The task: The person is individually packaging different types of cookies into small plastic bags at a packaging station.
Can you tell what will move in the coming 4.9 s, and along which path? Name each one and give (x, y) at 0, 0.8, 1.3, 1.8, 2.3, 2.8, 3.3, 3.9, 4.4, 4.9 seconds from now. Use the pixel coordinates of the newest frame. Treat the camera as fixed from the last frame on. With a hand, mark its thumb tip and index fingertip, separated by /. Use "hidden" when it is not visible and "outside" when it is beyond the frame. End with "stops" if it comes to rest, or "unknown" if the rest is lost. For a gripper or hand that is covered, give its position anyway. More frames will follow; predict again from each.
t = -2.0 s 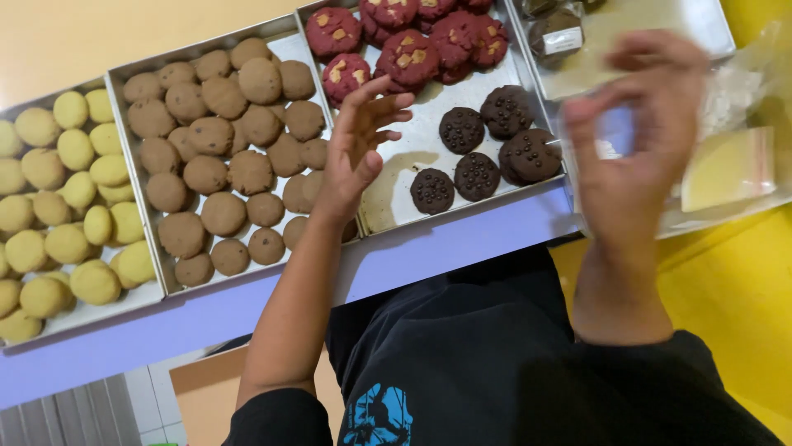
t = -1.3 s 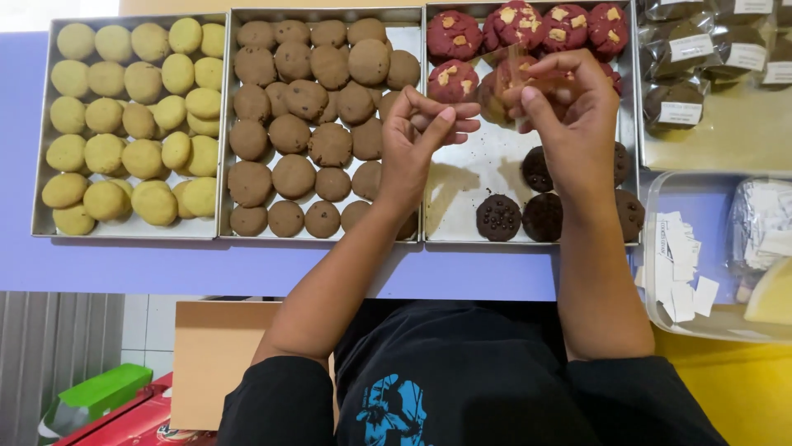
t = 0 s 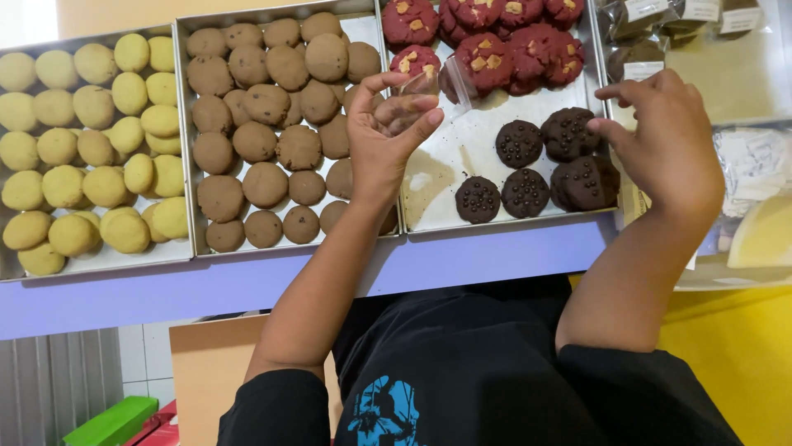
clear plastic cookie bag: (436, 89) (443, 94) (451, 95) (449, 92) (464, 98) (468, 107) (461, 116) (454, 108) (437, 113) (434, 112)
dark chocolate chip cookie: (569, 133) (568, 136) (513, 79) (483, 95) (485, 103) (486, 113) (477, 117) (457, 113) (430, 121) (426, 123)
left hand: (441, 114)/(405, 84) (447, 120)/(415, 86) (451, 126)/(422, 86) (444, 118)/(414, 86) (450, 122)/(420, 88) (457, 126)/(434, 88) (458, 128)/(442, 87) (440, 114)/(435, 102) (435, 110)/(430, 92) (441, 119)/(423, 94)
right hand: (591, 121)/(598, 94) (577, 126)/(586, 121) (536, 60)/(539, 65) (508, 74)/(501, 76) (504, 79)/(498, 85) (496, 87)/(498, 98) (487, 85)/(481, 90) (486, 75)/(466, 82) (471, 98)/(466, 72) (506, 72)/(494, 58)

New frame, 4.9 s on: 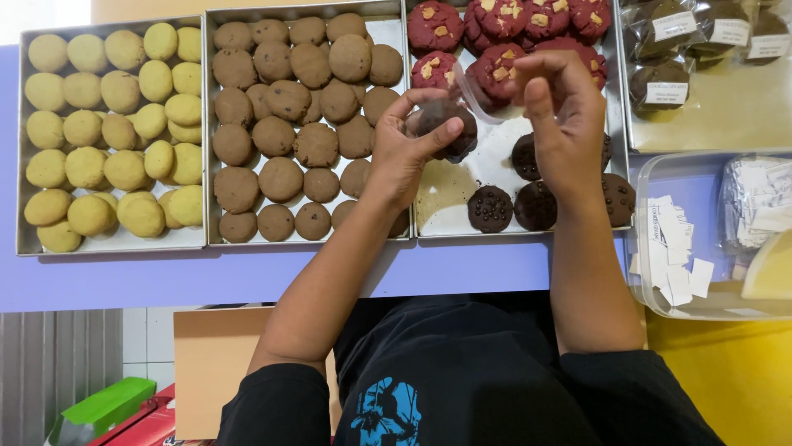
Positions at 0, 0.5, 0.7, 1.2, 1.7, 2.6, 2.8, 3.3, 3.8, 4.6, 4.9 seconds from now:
clear plastic cookie bag: (453, 118) (439, 116) (450, 120) (504, 90) (475, 126) (466, 115) (467, 106) (464, 99) (463, 99) (463, 104) (461, 106)
dark chocolate chip cookie: (445, 129) (438, 124) (449, 130) (503, 104) (478, 133) (466, 122) (467, 110) (464, 100) (463, 99) (463, 104) (464, 107)
left hand: (460, 126)/(443, 99) (456, 119)/(428, 88) (464, 123)/(439, 93) (441, 104)/(439, 95) (472, 129)/(472, 106) (451, 112)/(450, 109) (443, 106)/(450, 98) (434, 108)/(441, 104) (441, 120)/(438, 130) (472, 135)/(422, 79) (463, 127)/(417, 71)
right hand: (530, 84)/(518, 69) (475, 127)/(481, 96) (477, 109)/(487, 113) (537, 75)/(552, 80) (496, 112)/(509, 110) (488, 101)/(493, 104) (498, 94)/(492, 92) (492, 95)/(488, 98) (504, 96)/(502, 113) (487, 111)/(501, 137) (489, 103)/(501, 131)

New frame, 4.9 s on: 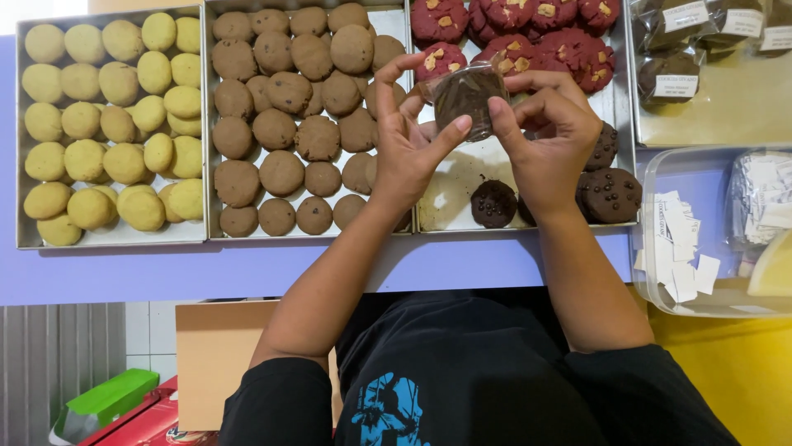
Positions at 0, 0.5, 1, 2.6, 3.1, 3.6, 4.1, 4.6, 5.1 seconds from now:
clear plastic cookie bag: (467, 99) (461, 97) (491, 141) hidden hidden hidden hidden hidden hidden
dark chocolate chip cookie: (469, 100) (461, 101) (490, 145) hidden hidden hidden hidden hidden hidden
left hand: (468, 121)/(422, 62) (464, 120)/(420, 76) (453, 151)/(463, 131) (433, 94)/(433, 80) (441, 95)/(441, 82) (447, 102)/(448, 95) (449, 104)/(451, 101) (450, 106)/(451, 104) (462, 114)/(471, 97)
right hand: (495, 96)/(507, 125) (533, 74)/(510, 98) (510, 111)/(509, 81) unknown

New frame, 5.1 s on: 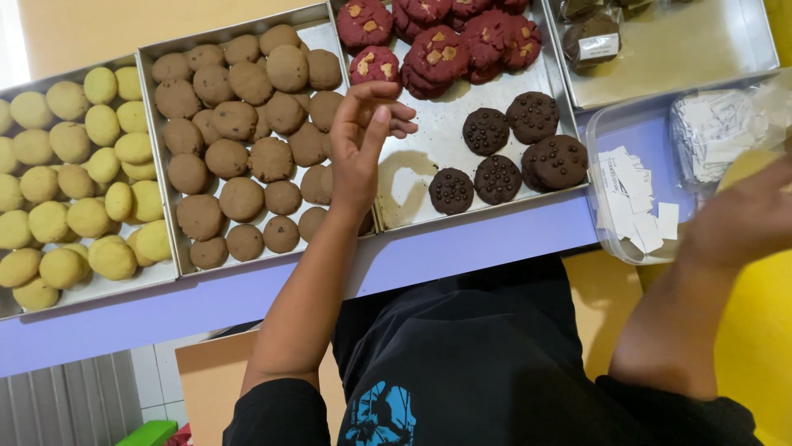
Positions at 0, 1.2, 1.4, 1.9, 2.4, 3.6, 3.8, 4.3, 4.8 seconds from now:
clear plastic cookie bag: hidden (408, 97) (410, 103) (421, 119) (417, 138) (416, 129) (422, 120) (427, 125) (427, 126)
dark chocolate chip cookie: (558, 161) (553, 161) (551, 162) (497, 62) (436, 99) (440, 114) (445, 109) (453, 113) (452, 118)
left hand: (385, 111)/(394, 94) (404, 116)/(388, 95) (409, 118)/(390, 100) (417, 125)/(413, 126) (411, 119)/(402, 131) (414, 132)/(389, 83) (417, 136)/(392, 86) (425, 138)/(390, 82) (421, 133)/(395, 86)

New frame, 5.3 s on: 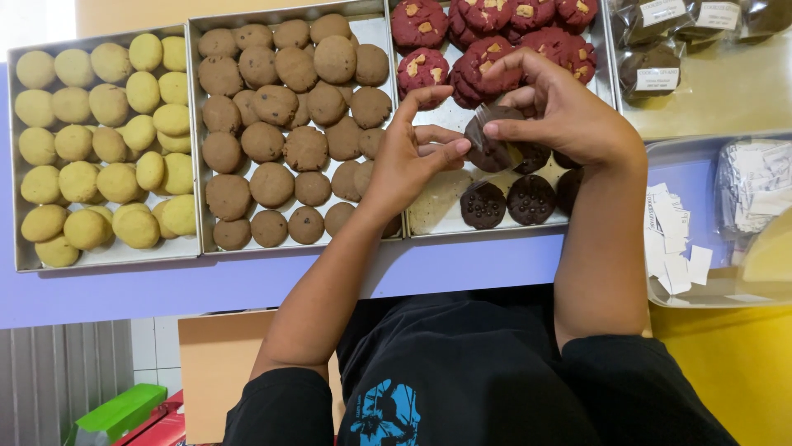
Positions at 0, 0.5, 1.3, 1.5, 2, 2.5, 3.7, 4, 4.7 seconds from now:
clear plastic cookie bag: (480, 140) (473, 124) (458, 114) (444, 113) (433, 106) (440, 101) (424, 88) (425, 91) (439, 93)
dark chocolate chip cookie: (495, 138) (476, 127) (448, 133) (440, 125) (432, 114) (439, 107) (424, 88) (425, 91) (441, 95)
left hand: (469, 144)/(451, 96) (461, 137)/(442, 97) (450, 119)/(425, 82) (442, 113)/(417, 76) (437, 113)/(413, 76) (423, 104)/(412, 81) (408, 110)/(406, 121) (406, 106)/(387, 76) (439, 142)/(449, 118)
right hand: (490, 130)/(488, 83) (488, 85)/(489, 76) (492, 79)/(486, 75) (496, 122)/(472, 112) (456, 86)/(452, 92) (461, 81)/(454, 85) (459, 81)/(461, 103) (457, 87)/(468, 110) (478, 77)/(487, 105)

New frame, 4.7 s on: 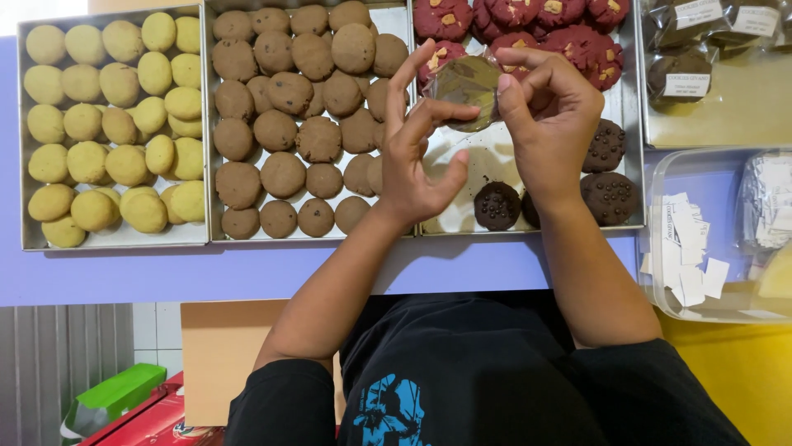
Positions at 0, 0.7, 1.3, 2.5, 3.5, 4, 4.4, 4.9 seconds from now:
clear plastic cookie bag: (465, 90) (467, 101) (485, 101) (480, 123) hidden hidden hidden hidden
dark chocolate chip cookie: (467, 93) (465, 102) (486, 108) (480, 128) hidden hidden hidden hidden
left hand: (463, 142)/(475, 117) (468, 117)/(459, 100) (451, 102)/(451, 125) (471, 116)/(447, 82) (471, 120)/(470, 91) (469, 109)/(467, 85) (470, 110)/(468, 88) (467, 112)/(464, 92)
right hand: (506, 75)/(513, 105) (483, 116)/(483, 78) (495, 82)/(496, 73) (477, 107)/(481, 93) outside unknown

